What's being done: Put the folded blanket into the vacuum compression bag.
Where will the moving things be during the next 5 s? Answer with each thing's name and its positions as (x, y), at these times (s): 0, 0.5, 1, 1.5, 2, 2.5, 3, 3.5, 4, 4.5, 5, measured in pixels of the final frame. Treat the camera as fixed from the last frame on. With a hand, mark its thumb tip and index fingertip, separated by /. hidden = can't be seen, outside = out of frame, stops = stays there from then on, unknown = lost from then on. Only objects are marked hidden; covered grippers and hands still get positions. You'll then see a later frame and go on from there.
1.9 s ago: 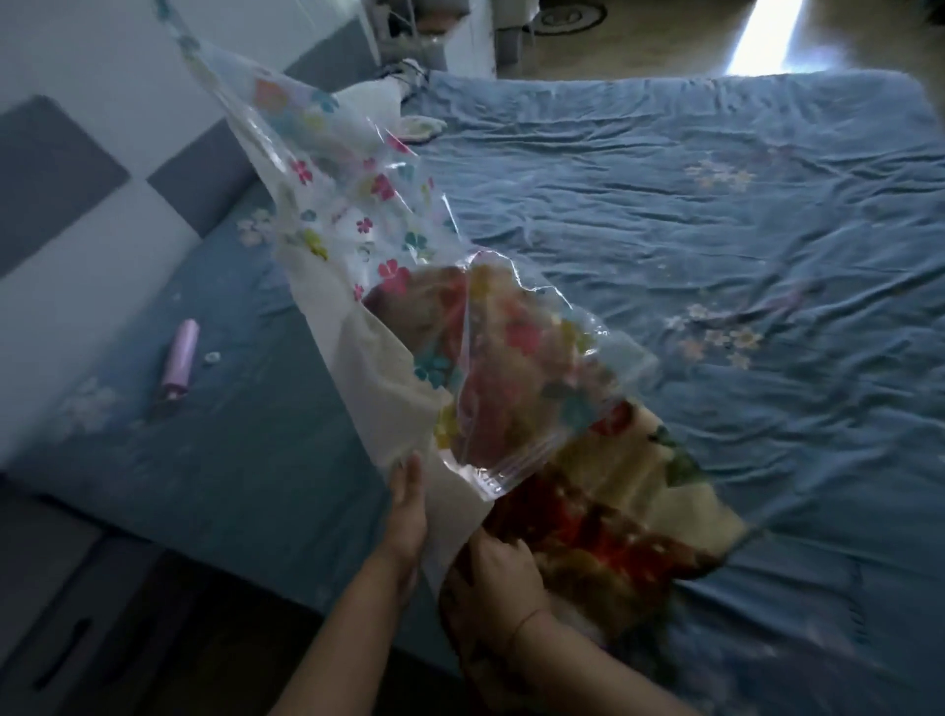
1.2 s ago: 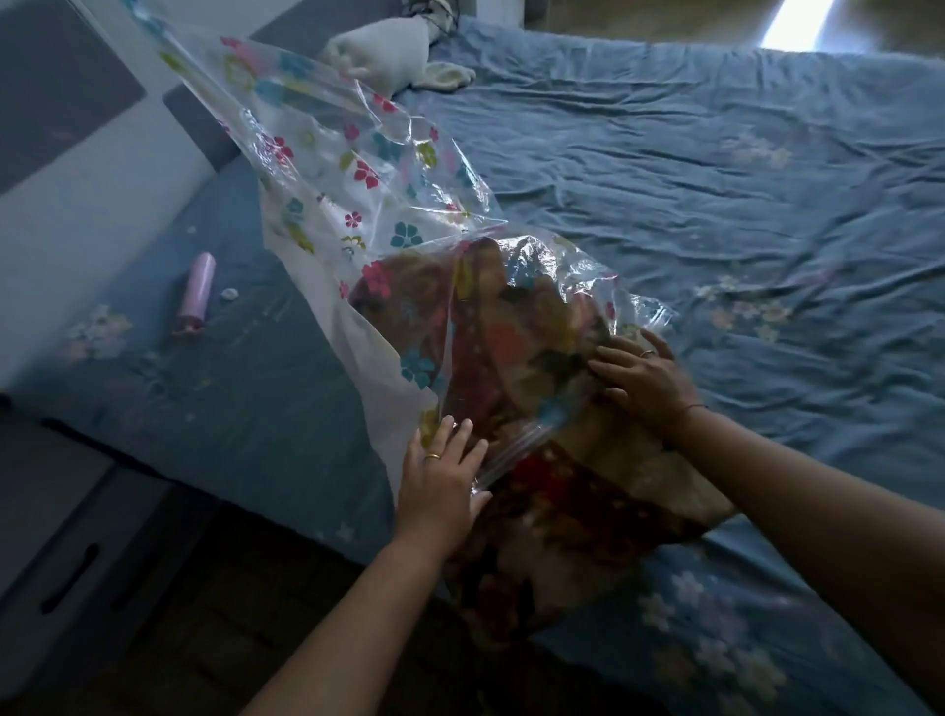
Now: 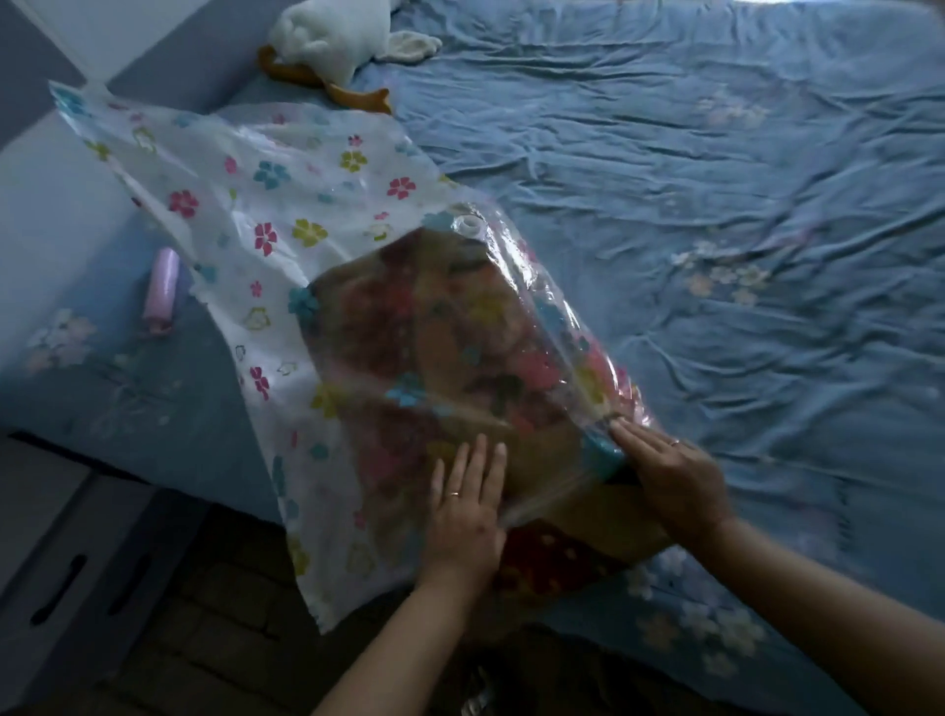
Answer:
clear floral vacuum bag: (376, 325) (386, 318) (333, 293) (301, 283) (285, 272) (265, 283) (289, 287) (356, 266) (583, 200) (568, 119) (354, 133)
folded red and brown floral blanket: (472, 406) (477, 403) (406, 347) (375, 326) (362, 314) (339, 323) (363, 332) (408, 309) (624, 272) (553, 221) (320, 335)
left hand: (504, 541)/(496, 448) (494, 528)/(504, 479) (481, 370)/(422, 314) (459, 346)/(459, 354) (411, 378)/(382, 359) (350, 373)/(313, 352) (407, 393)/(367, 369) (437, 384)/(397, 357) (608, 319)/(579, 293) (563, 328)/(525, 214) (262, 294)/(160, 242)
right hand: (636, 455)/(613, 429) (669, 425)/(649, 444) (521, 354)/(517, 353) (476, 360)/(475, 369) (523, 312)/(546, 331) (429, 339)/(476, 327) (500, 288)/(531, 307) (544, 294)/(554, 311) (765, 257)/(761, 274) (567, 211)/(587, 230) (255, 243)/(266, 257)

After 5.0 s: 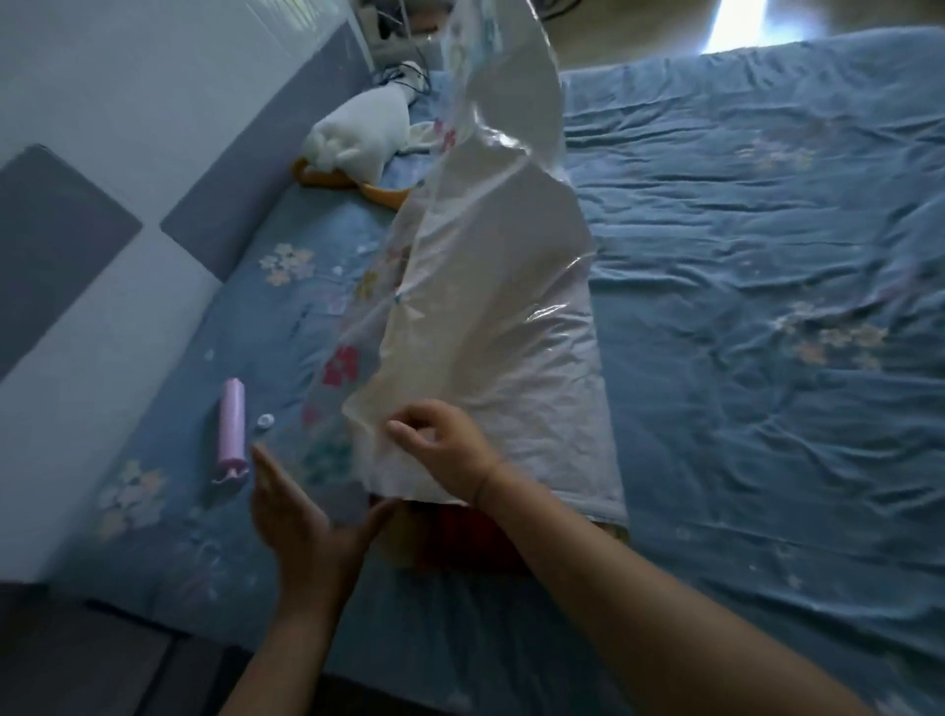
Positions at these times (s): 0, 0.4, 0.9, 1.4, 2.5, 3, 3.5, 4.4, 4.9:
clear floral vacuum bag: (472, 288) (418, 315) (437, 352) (434, 355) (577, 321) (527, 334) (522, 326) (777, 308) (873, 299)
folded red and brown floral blanket: (465, 524) (443, 529) (447, 433) (451, 439) (557, 400) (515, 410) (517, 397) (757, 329) (867, 345)
left hand: (397, 488)/(273, 437) (415, 557)/(392, 475) (454, 589)/(462, 581) (358, 488)/(310, 471) (749, 525)/(725, 489) (396, 503)/(397, 518) (481, 457)/(487, 478) (904, 483)/(872, 369) (843, 409)/(737, 364)
right hand: (381, 427)/(388, 435) (482, 512)/(489, 441) (568, 576)/(559, 570) (487, 623)/(527, 568) (664, 440)/(705, 391) (594, 462)/(655, 420) (583, 448)/(591, 440) outside outside

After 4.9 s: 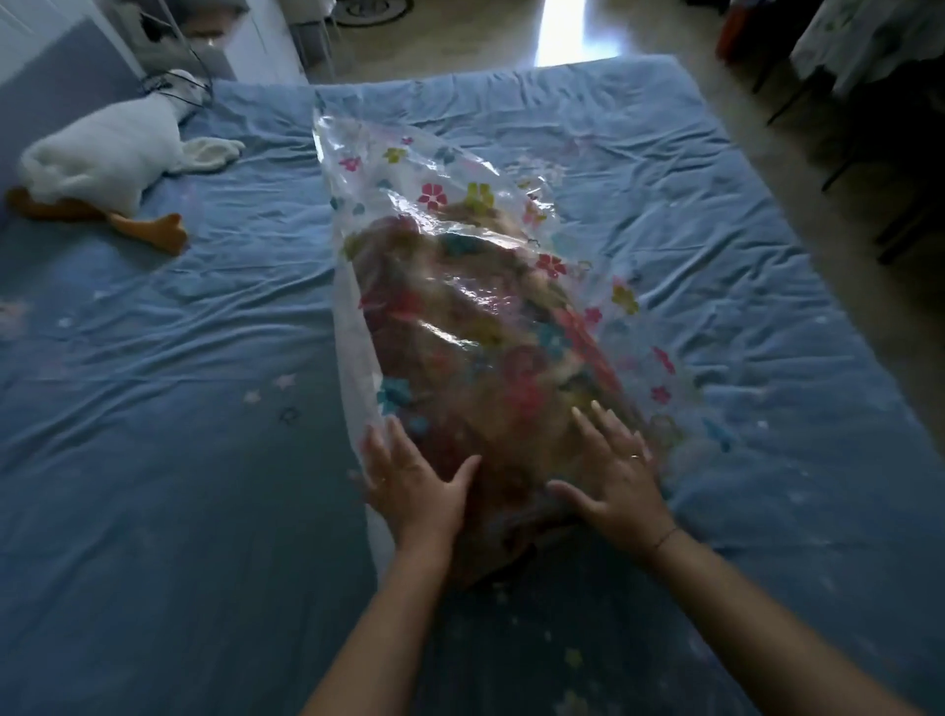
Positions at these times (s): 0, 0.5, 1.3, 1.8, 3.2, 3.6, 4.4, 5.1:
clear floral vacuum bag: (487, 340) (456, 356) (425, 397) (434, 371) (437, 405) (284, 358) (236, 550) (456, 522)
folded red and brown floral blanket: (487, 384) (471, 391) (462, 411) (465, 392) (465, 404) (251, 250) outside (463, 545)
left hand: (476, 447)/(389, 414) (349, 497)/(324, 538) (514, 642)/(503, 541) (499, 545)/(513, 488) (491, 494)/(503, 424) (246, 64)/(250, 111) (338, 385)/(429, 258) outside/(484, 574)
right hand: (552, 473)/(575, 410) (475, 564)/(520, 481) (588, 553)/(558, 577) (623, 557)/(582, 570) (545, 464)/(530, 473) (571, 89)/(541, 141) (490, 147)/(405, 285) (569, 621)/(575, 645)

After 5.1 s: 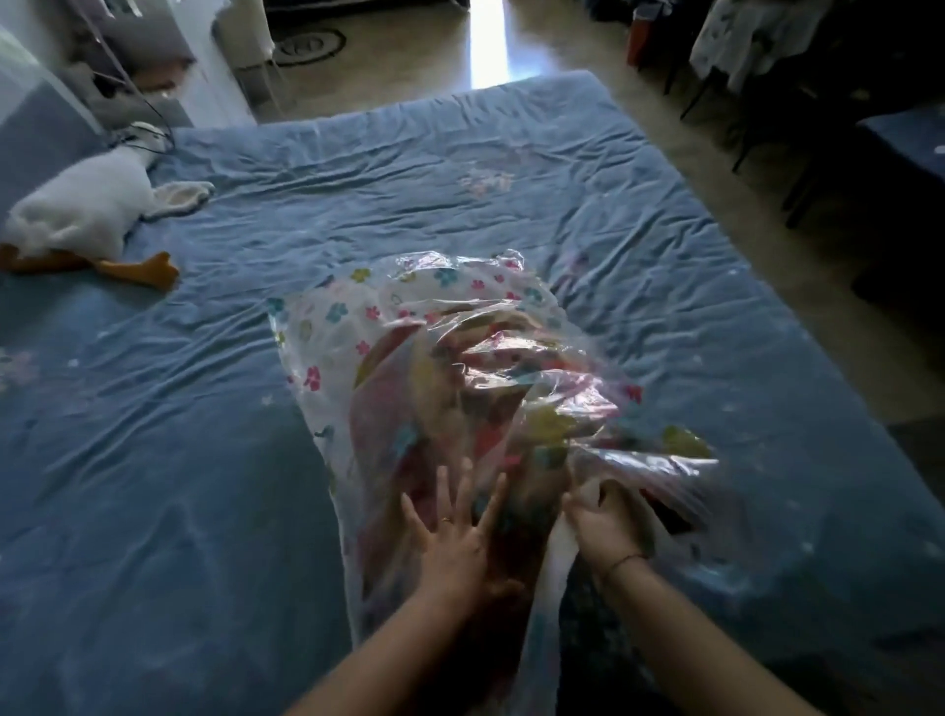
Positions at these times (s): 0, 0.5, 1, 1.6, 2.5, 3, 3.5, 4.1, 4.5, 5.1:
clear floral vacuum bag: (472, 435) (409, 392) (320, 370) (360, 402) (347, 404) (351, 415) (339, 421) (346, 423) (316, 438) (304, 444)
folded red and brown floral blanket: (480, 450) (434, 411) (344, 375) (364, 382) (364, 383) (369, 387) (368, 395) (376, 397) stops
left hand: (526, 590)/(498, 466) (456, 563)/(442, 474) (299, 494)/(242, 446) (271, 602)/(291, 639) (203, 686)/(214, 692) (188, 709)/(194, 715) outside outside outside outside
right hand: (563, 487)/(569, 501) (474, 433)/(473, 424) (361, 426)/(369, 416) (494, 519)/(506, 526) (564, 501)/(566, 506) (600, 509)/(599, 504) (567, 509)/(579, 507) (547, 555)/(556, 568) outside outside

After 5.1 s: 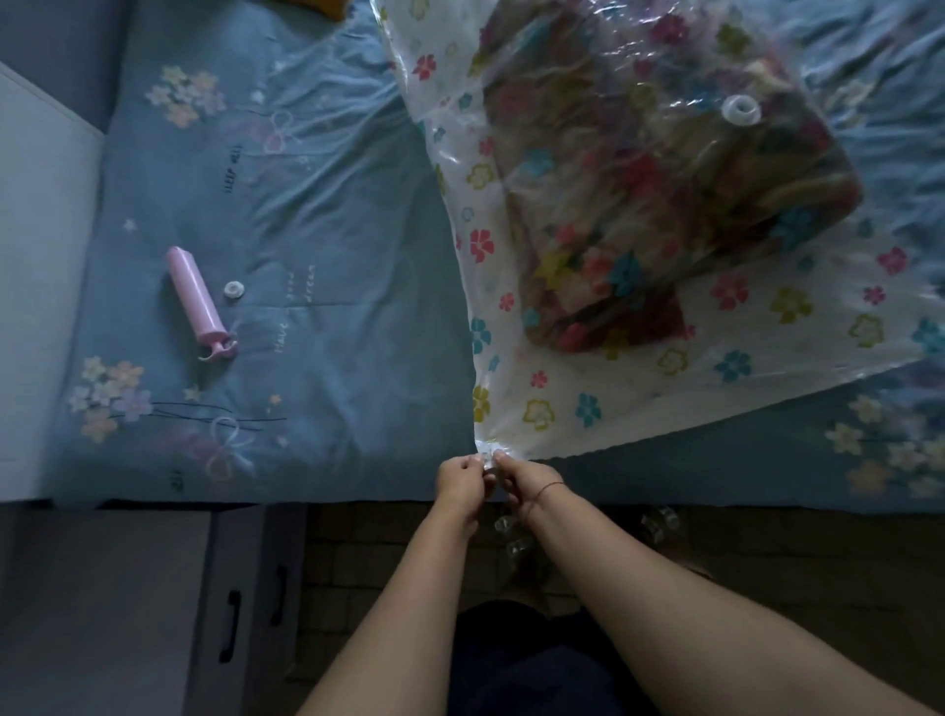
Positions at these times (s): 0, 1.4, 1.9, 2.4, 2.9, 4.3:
clear floral vacuum bag: (642, 177) (638, 176) (648, 174) (653, 169) (662, 167) (671, 164)
left hand: (482, 459)/(497, 468) (537, 425)/(544, 451) (527, 429)/(528, 439) (619, 393)/(612, 417) (611, 404)/(601, 421) (719, 382)/(727, 393)
right hand: (489, 456)/(495, 463) (536, 423)/(535, 440) (588, 409)/(598, 419) (621, 396)/(629, 408) (698, 382)/(713, 393) (812, 353)/(844, 361)

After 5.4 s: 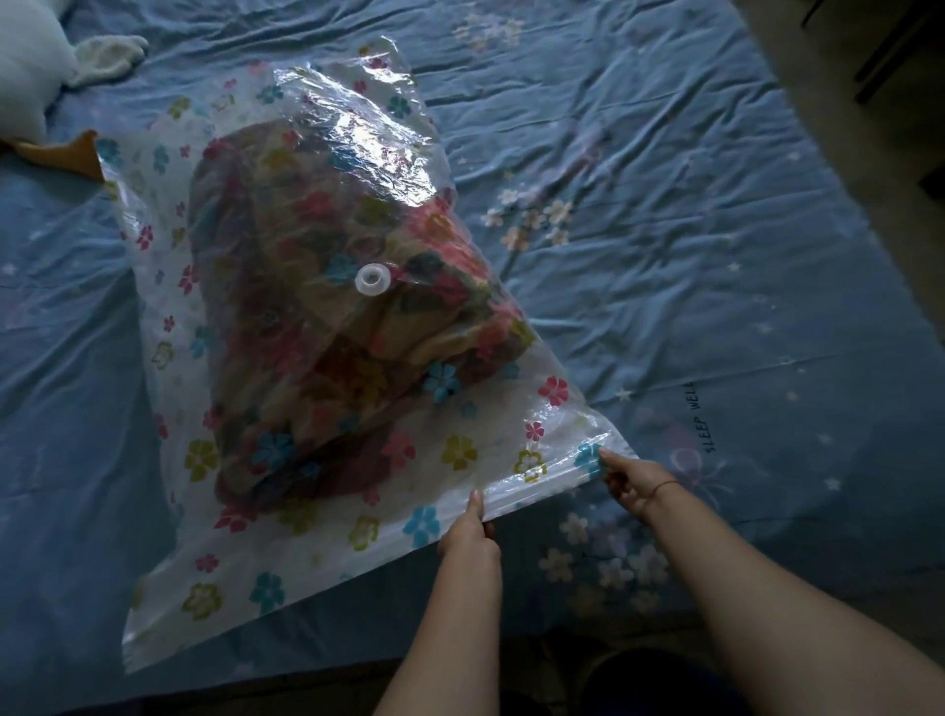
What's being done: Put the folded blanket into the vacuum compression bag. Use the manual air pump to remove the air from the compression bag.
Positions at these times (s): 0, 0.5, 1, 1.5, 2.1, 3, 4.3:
clear floral vacuum bag: (332, 325) (333, 323) (335, 322) (338, 323) (334, 324) (326, 337) (53, 408)
left hand: (485, 481)/(487, 505) (482, 485)/(490, 510) (593, 432)/(602, 447) (599, 434)/(606, 448) (590, 430)/(605, 447) (436, 526)/(458, 544) outside
right hand: (596, 453)/(603, 457) (597, 449)/(604, 454) (590, 432)/(590, 439) (598, 427)/(596, 446) (596, 429)/(595, 447) (512, 465)/(508, 493) outside

